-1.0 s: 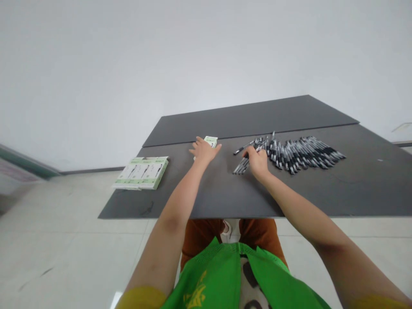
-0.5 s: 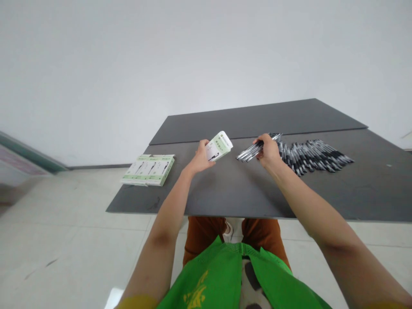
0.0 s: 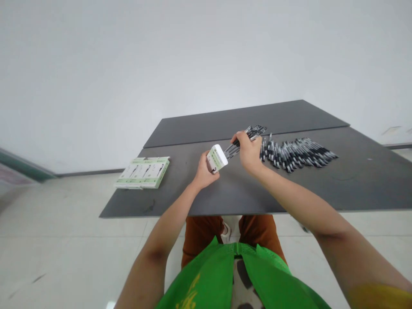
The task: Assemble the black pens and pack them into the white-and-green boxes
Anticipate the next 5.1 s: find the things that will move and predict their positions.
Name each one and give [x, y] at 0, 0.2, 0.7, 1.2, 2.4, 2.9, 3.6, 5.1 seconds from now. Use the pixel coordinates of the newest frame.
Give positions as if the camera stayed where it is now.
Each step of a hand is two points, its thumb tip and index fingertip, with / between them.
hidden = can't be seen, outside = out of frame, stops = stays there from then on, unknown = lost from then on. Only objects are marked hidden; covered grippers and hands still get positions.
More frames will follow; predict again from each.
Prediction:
white-and-green pen box: [217, 159] [216, 159] [214, 161] [217, 160] [226, 159] [223, 163] [225, 164] [216, 160]
bunch of black pens: [245, 141] [239, 135] [216, 146] hidden [226, 155] hidden hidden hidden
left hand: [216, 173]/[211, 153] [220, 171]/[212, 153] [228, 171]/[216, 155] [227, 172]/[219, 156] [223, 173]/[222, 163] [217, 170]/[220, 165] [214, 171]/[218, 166] [207, 160]/[203, 158]
right hand: [238, 131]/[235, 142] [230, 130]/[227, 142] [207, 145]/[214, 151] [219, 131]/[209, 144] [217, 168]/[225, 157] [214, 170]/[222, 161] [216, 170]/[223, 162] [240, 152]/[241, 151]

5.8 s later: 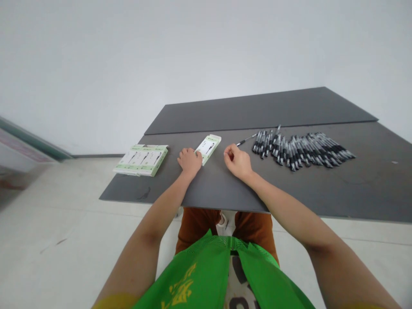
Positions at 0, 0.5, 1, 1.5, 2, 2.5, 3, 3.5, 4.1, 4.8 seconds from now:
single black pen: [247, 140] [248, 137] [239, 131] [287, 134] [267, 143] hidden hidden hidden hidden hidden
bunch of black pens: hidden hidden hidden hidden hidden [268, 136] [292, 142] [290, 139] [280, 139] [267, 139]
left hand: [196, 152]/[194, 151] [232, 136]/[233, 137] [235, 141]/[234, 143] [248, 143]/[251, 142] [254, 143]/[261, 134] [252, 148]/[251, 148] [257, 149]/[260, 139] [237, 153]/[250, 149] [233, 151]/[234, 149] [242, 132]/[241, 135]
right hand: [226, 154]/[225, 153] [232, 150]/[231, 149] [239, 145]/[241, 145] [280, 131]/[278, 136] [255, 136]/[259, 139] [258, 134]/[259, 139] [306, 127]/[295, 134] [280, 131]/[285, 135] unknown

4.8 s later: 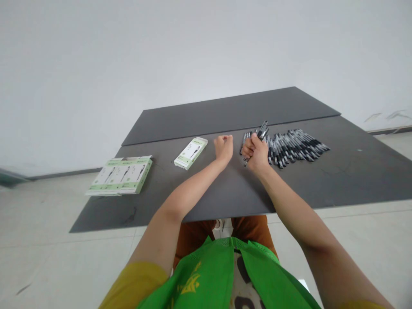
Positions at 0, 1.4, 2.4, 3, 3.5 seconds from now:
bunch of black pens: [256, 142] [224, 155] [278, 135] [288, 136] [263, 139]
left hand: [230, 136]/[230, 138] [222, 158]/[227, 153] [245, 148]/[251, 149] [247, 150]/[249, 153] [235, 142]/[236, 142]
right hand: [253, 131]/[256, 144] [227, 158]/[226, 153] [276, 122]/[269, 135] [291, 122]/[282, 137] [259, 131]/[257, 135]

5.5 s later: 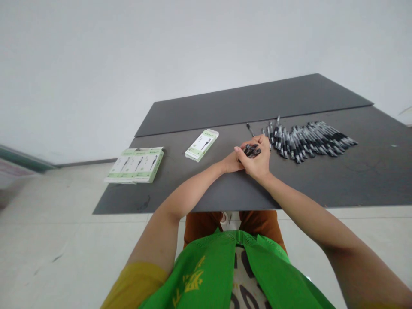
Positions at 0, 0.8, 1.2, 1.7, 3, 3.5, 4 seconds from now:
white-and-green pen box: [202, 145] [202, 145] [202, 145] [211, 145] [210, 142] [210, 147] [207, 142]
bunch of black pens: [252, 151] [254, 149] [264, 144] [267, 142] [232, 107] [213, 124] [209, 134]
left hand: [252, 164]/[254, 158] [251, 166]/[247, 163] [227, 136]/[206, 118] [214, 156]/[204, 141] [223, 154]/[203, 141] [223, 155]/[204, 140] [221, 152]/[202, 140]
right hand: [237, 147]/[244, 151] [247, 143]/[249, 149] [274, 126]/[273, 134] [277, 123]/[273, 134] [231, 96]/[223, 106] [205, 121]/[205, 122] unknown

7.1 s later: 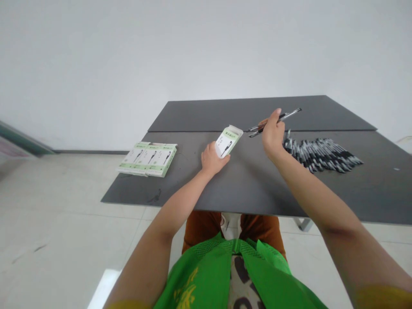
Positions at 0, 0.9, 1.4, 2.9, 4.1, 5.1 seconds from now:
white-and-green pen box: [228, 142] [231, 146] [234, 147] [228, 147] [218, 138] [221, 140]
a few black pens: [273, 122] [255, 123] [259, 126] hidden hidden hidden
left hand: [227, 157]/[217, 145] [230, 161]/[223, 145] [231, 161]/[224, 144] [232, 160]/[220, 143] [229, 154]/[208, 138] [228, 155]/[215, 141]
right hand: [274, 113]/[254, 126] [247, 117]/[249, 126] [252, 120]/[253, 126] unknown

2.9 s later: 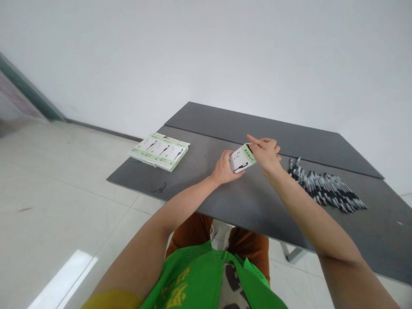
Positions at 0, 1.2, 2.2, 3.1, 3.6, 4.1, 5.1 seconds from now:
white-and-green pen box: [242, 159] [234, 148] [236, 150] [246, 160] [248, 162] [248, 161] [250, 164]
left hand: [243, 172]/[235, 153] [240, 166]/[225, 145] [239, 166]/[229, 150] [242, 176]/[237, 158] [242, 179]/[240, 159] [243, 178]/[239, 159] [244, 179]/[241, 163]

